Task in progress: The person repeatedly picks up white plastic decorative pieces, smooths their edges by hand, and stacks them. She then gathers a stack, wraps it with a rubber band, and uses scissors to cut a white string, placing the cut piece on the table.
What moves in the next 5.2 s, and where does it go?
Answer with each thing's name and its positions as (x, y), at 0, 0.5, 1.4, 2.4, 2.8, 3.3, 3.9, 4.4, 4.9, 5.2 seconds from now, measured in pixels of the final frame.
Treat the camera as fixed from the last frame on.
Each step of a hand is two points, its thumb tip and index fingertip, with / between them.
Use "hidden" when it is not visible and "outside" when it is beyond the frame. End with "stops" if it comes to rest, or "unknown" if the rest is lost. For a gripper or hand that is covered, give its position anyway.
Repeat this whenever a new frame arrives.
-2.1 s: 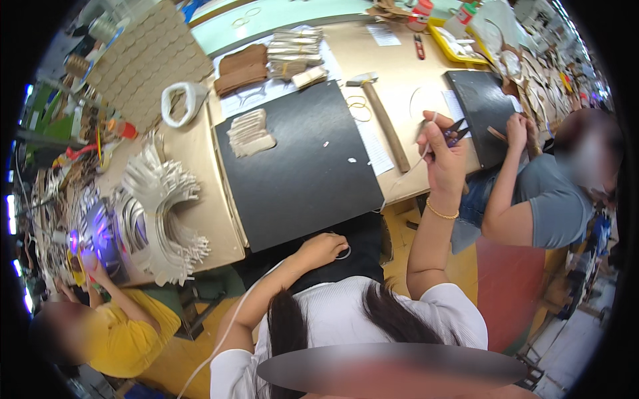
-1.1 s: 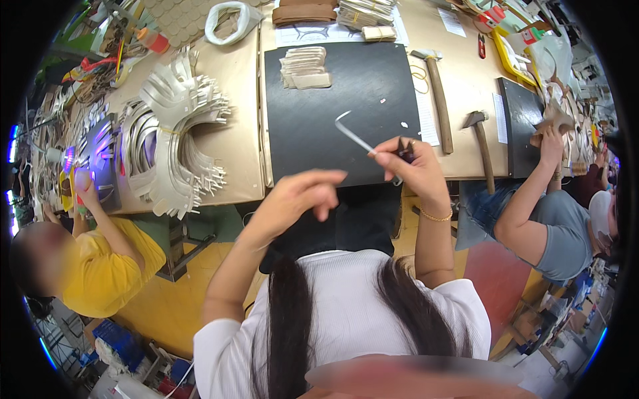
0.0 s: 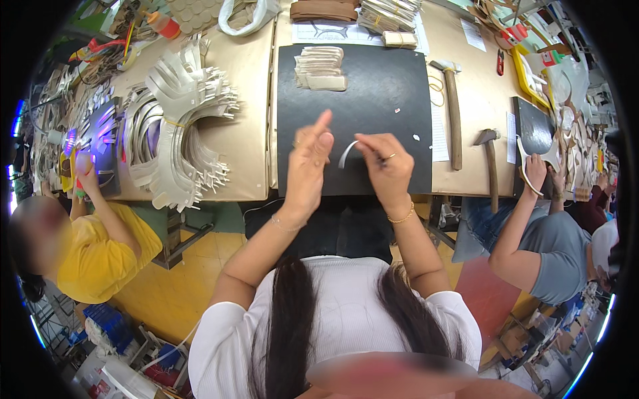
thin white string: (348, 150) (391, 135) (400, 140) (338, 137) (337, 137) (348, 140) (357, 144) (360, 147) (367, 154) (365, 152)
purple thread snips: (380, 160) (416, 150) (423, 156) (356, 130) (357, 130) (373, 137) (377, 143) (372, 146) (377, 168) (370, 171)
small cream rounded piece: (326, 83) (326, 83) (330, 94) (333, 143) (335, 143) (344, 147) (344, 146) (351, 156) stops
left hand: (329, 132)/(331, 116) (320, 87)/(320, 74) (323, 94)/(321, 89) (339, 177)/(338, 152) (339, 179)/(337, 151) (338, 178)/(336, 151) (341, 178)/(341, 144) (345, 166)/(354, 146) (343, 160)/(357, 145) (342, 160)/(356, 144)
right hand: (362, 143)/(363, 136) (391, 137)/(392, 134) (402, 145)/(399, 142) (345, 134)/(351, 144) (348, 135)/(355, 146) (360, 140)/(368, 150) (369, 145)/(373, 152) (365, 144)/(370, 143) (375, 167)/(372, 152) (374, 173)/(369, 155)

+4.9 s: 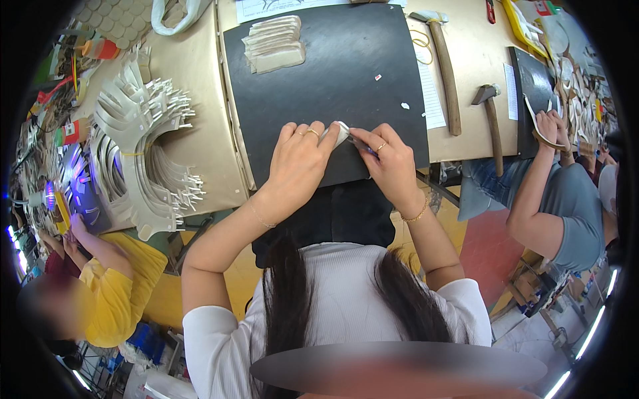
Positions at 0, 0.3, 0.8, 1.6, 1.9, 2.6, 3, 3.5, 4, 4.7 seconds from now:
thin white string: (349, 133) (347, 131) (345, 131) (336, 118) (349, 120) (342, 129) (340, 134) (338, 133) (336, 133) (345, 144)
purple thread snips: (363, 148) (356, 151) (356, 154) (352, 135) (368, 125) (360, 146) (350, 160) (348, 161) (349, 155) (357, 170)
left hand: (323, 145)/(336, 124) (322, 145)/(335, 124) (327, 145)/(337, 130) (319, 143)/(327, 120) (321, 144)/(324, 120) (324, 147)/(327, 129) (322, 149)/(325, 131) (320, 146)/(326, 121) (308, 148)/(324, 129) (324, 165)/(343, 140)
right hand: (361, 146)/(355, 131) (361, 152)/(352, 134) (363, 157)/(350, 134) (357, 133)/(340, 119) (352, 126)/(351, 107) (353, 147)/(350, 128) (354, 161)/(342, 137) (354, 156)/(340, 137) (354, 154)/(340, 137) (363, 166)/(351, 148)

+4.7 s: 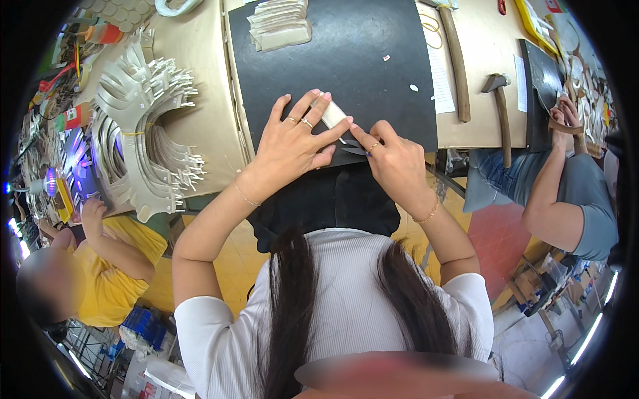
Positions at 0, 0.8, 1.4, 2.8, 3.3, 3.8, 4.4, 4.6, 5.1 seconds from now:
thin white string: (351, 125) (358, 132) (377, 112) (356, 98) (383, 74) stops
purple thread snips: (362, 152) (388, 137) (450, 124) (433, 88) (430, 94) (431, 89) (353, 52) (365, 44) (361, 41)
small cream rounded piece: (334, 118) (329, 112) (321, 124) (242, 99) (271, 98) (282, 67) (288, 42) (287, 37) (292, 38)
left hand: (329, 146)/(349, 120) (328, 119)/(311, 90) (321, 121)/(307, 86) (248, 102)/(229, 78) (265, 93)/(264, 83) (282, 68)/(278, 56) (279, 52)/(275, 37) (280, 48)/(259, 19) (302, 52)/(274, 11)
right hand: (369, 148)/(357, 129) (368, 141)/(378, 117) (416, 110)/(413, 116) (415, 73)/(416, 81) (405, 94)/(429, 67) (408, 84)/(433, 55) (366, 63)/(366, 30) (363, 45)/(368, 13) unknown

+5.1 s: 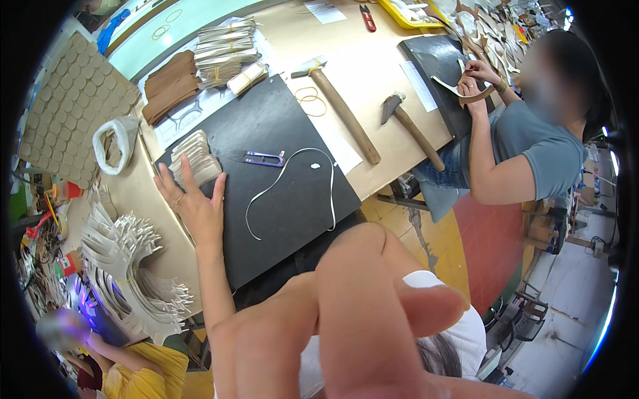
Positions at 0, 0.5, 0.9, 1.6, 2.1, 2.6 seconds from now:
rubber-banded bundle of cream pieces: (248, 78) (248, 78) (250, 83) (252, 173) (263, 177) (262, 180)
right hand: (449, 316)/(193, 391) (257, 72)/(265, 54) (258, 84)/(265, 69) (274, 180)/(276, 135) (288, 188)/(289, 140) (288, 194)/(288, 143)

